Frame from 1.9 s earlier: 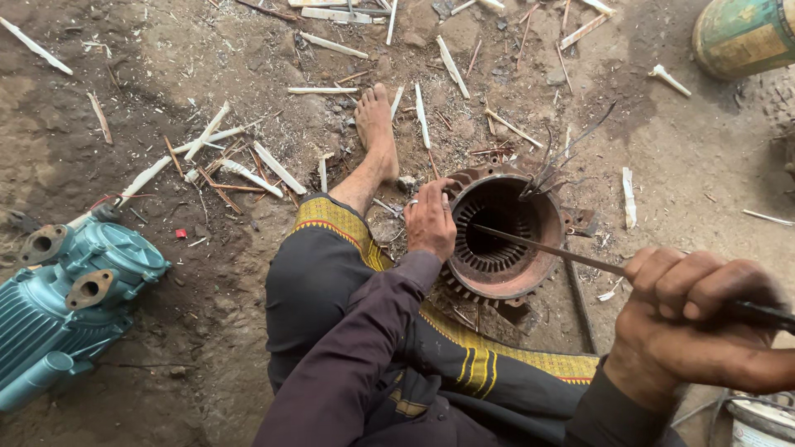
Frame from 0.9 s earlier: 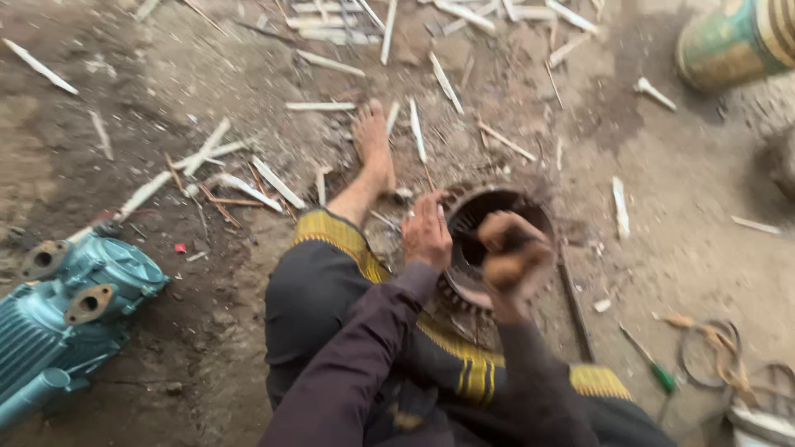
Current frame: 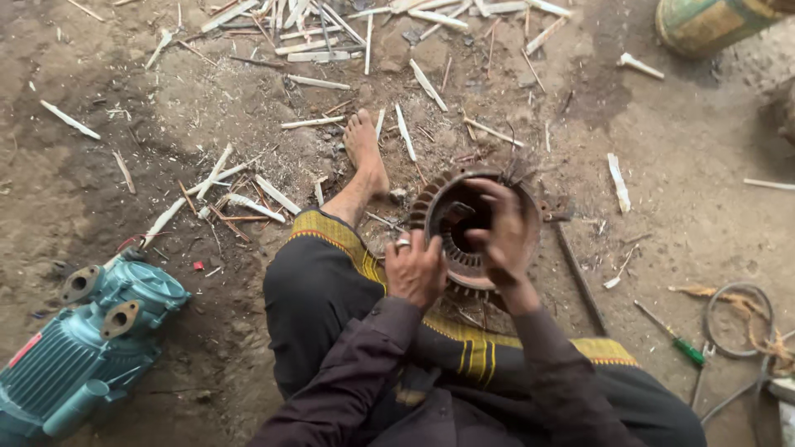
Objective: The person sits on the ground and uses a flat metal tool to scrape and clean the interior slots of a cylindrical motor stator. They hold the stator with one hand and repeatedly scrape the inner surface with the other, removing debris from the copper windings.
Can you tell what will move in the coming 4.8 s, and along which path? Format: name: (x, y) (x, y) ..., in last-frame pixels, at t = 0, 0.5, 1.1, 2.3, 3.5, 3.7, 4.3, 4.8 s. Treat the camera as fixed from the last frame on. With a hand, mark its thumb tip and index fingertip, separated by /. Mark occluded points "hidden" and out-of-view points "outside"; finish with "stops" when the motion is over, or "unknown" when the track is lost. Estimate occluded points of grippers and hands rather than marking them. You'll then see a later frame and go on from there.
rusty cylindrical motor stator: (478, 228) (470, 230) (475, 231) (491, 241) stops
long flat metal blade with black handle: (457, 214) (457, 214) (457, 214) (501, 239) (496, 234) (510, 236) (486, 233) (488, 234)
left hand: (440, 256)/(433, 246) (437, 257)/(426, 240) (389, 208)/(390, 193) (430, 216)/(439, 187) (430, 219)/(439, 187) (425, 218)/(438, 192) (441, 224)/(446, 199) (434, 221)/(443, 199)
right hand: (478, 230)/(476, 193) (541, 331)/(521, 323) (442, 235)/(429, 208) (561, 249)/(541, 265) (587, 254)/(535, 262) (594, 254)/(540, 266) (564, 247)/(514, 256) (577, 253)/(519, 259)

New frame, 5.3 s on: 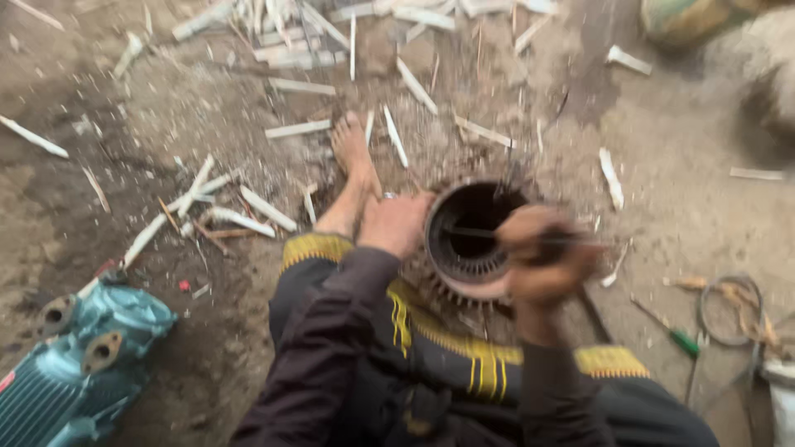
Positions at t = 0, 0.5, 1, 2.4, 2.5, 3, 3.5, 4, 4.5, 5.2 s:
long flat metal blade with black handle: (503, 235) (607, 264) (587, 257) (621, 238) (619, 238) (552, 215) (543, 210) (578, 216) (597, 240) (595, 283)
left hand: (414, 216)/(428, 197) (420, 211)/(430, 188) (422, 211)/(433, 186) (408, 203)/(426, 177) (407, 205)/(417, 179) (406, 270)/(412, 249) (478, 337)/(466, 328) (468, 356)/(461, 346) (481, 347)/(476, 339) (455, 179)/(440, 152)
right hand: (590, 252)/(523, 258) outside/(694, 304) outside/(660, 308) outside/(733, 259) outside/(719, 258) (706, 203)/(618, 201) (692, 186)/(608, 179) outside/(666, 200) outside/(669, 266) outside/(668, 343)

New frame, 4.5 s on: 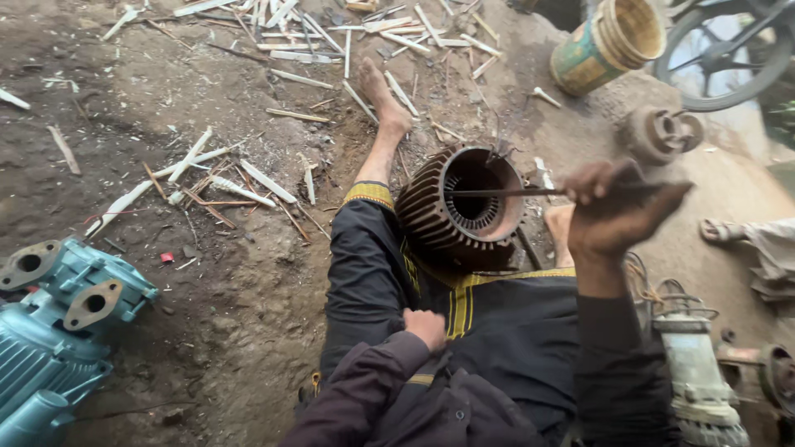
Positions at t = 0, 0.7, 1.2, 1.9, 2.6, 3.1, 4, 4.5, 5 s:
long flat metal blade with black handle: (553, 191) (548, 234) (549, 229) (536, 211) (564, 284) (561, 283) (534, 205) (480, 211) (487, 216)
left hand: (446, 329)/(439, 325) (426, 172)/(411, 151) (417, 160)/(414, 161) (412, 170)/(410, 175) (439, 246)/(433, 221) (439, 244)/(437, 235) (434, 245)/(430, 210) (431, 250)/(426, 194) (430, 256)/(430, 205)
right hand: (692, 193)/(601, 202) (686, 274)/(601, 271) (686, 278)/(601, 265) (667, 236)/(594, 243) (639, 314)/(635, 332) (626, 297)/(625, 319) (673, 206)/(600, 222) (561, 220)/(497, 231) (574, 232)/(510, 244)

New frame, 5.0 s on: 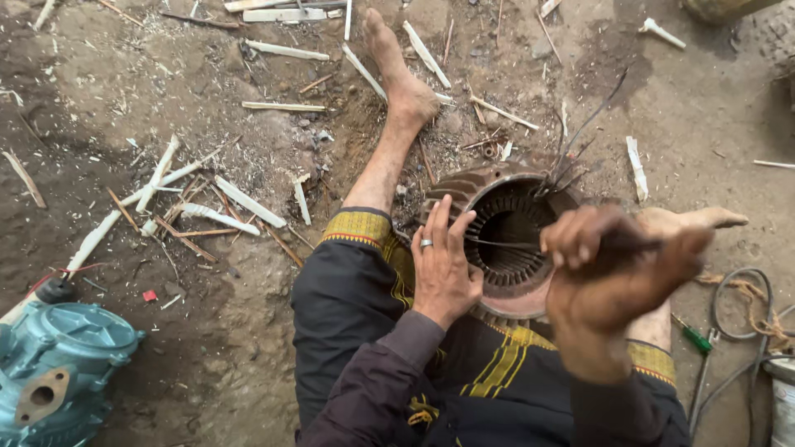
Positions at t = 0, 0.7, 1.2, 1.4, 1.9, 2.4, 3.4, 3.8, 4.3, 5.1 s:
long flat metal blade with black handle: (547, 247) (589, 276) (542, 295) (505, 267) (522, 253) (517, 246) (506, 243) (548, 256) (499, 241) (519, 242)
left hand: (468, 269)/(468, 210) (465, 275)/(453, 222) (458, 284)/(446, 234) (460, 272)/(448, 224) (449, 219)/(444, 193) (449, 214)/(443, 189) (441, 205)/(434, 180) (444, 209)/(437, 185) stops
right hand: (691, 293)/(578, 297) (768, 343)/(658, 327) (707, 395)/(596, 358) (610, 327)/(524, 305) (627, 285)/(546, 292) (643, 271)/(541, 269) (601, 261)/(518, 266) (642, 276)/(549, 270) (587, 264)/(519, 259) (630, 247)/(555, 251)

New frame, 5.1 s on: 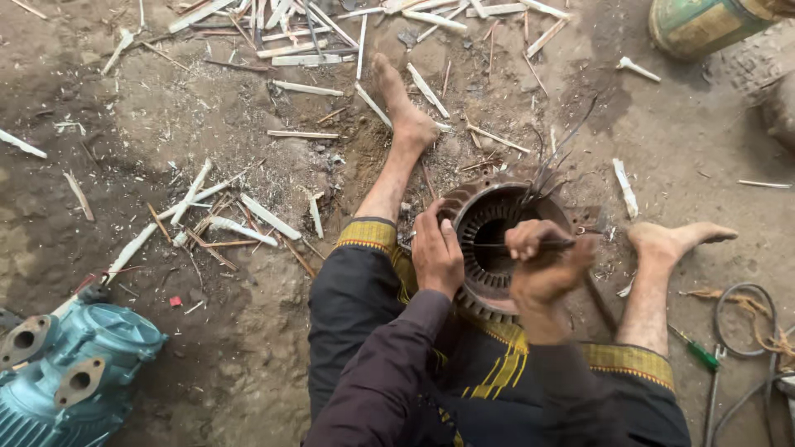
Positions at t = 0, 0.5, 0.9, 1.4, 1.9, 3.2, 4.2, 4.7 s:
long flat metal blade with black handle: (514, 246) (521, 250) (671, 301) (659, 291) (622, 287) (496, 253) (508, 250) (530, 261)
right hand: (618, 246)/(550, 254) (625, 253)/(540, 266) outside outside/(769, 357) outside/(709, 349) (586, 247)/(515, 265) (605, 265)/(527, 261) (614, 280)/(538, 270)

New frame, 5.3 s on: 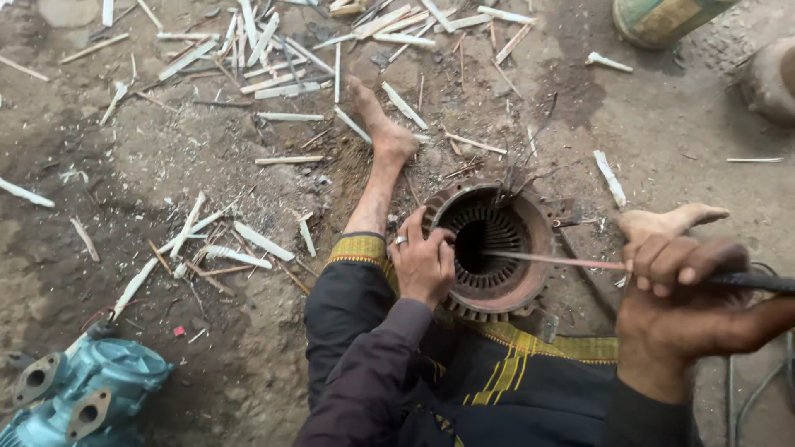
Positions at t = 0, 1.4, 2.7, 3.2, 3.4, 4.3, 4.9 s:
long flat metal blade with black handle: (619, 266) (655, 314) (576, 286) (541, 274) (512, 270) (641, 179) (646, 218)
left hand: (444, 248)/(447, 238) (455, 273)/(427, 232) (466, 283)/(429, 235) (465, 278)/(447, 239) (462, 269)/(453, 245) (511, 244)/(507, 231) (513, 264)/(507, 253)
right hand: outside/(677, 307) outside/(788, 391) (768, 372)/(646, 332) (733, 306)/(600, 298) (682, 312)/(550, 291) outside/(716, 167) (749, 169)/(731, 200)

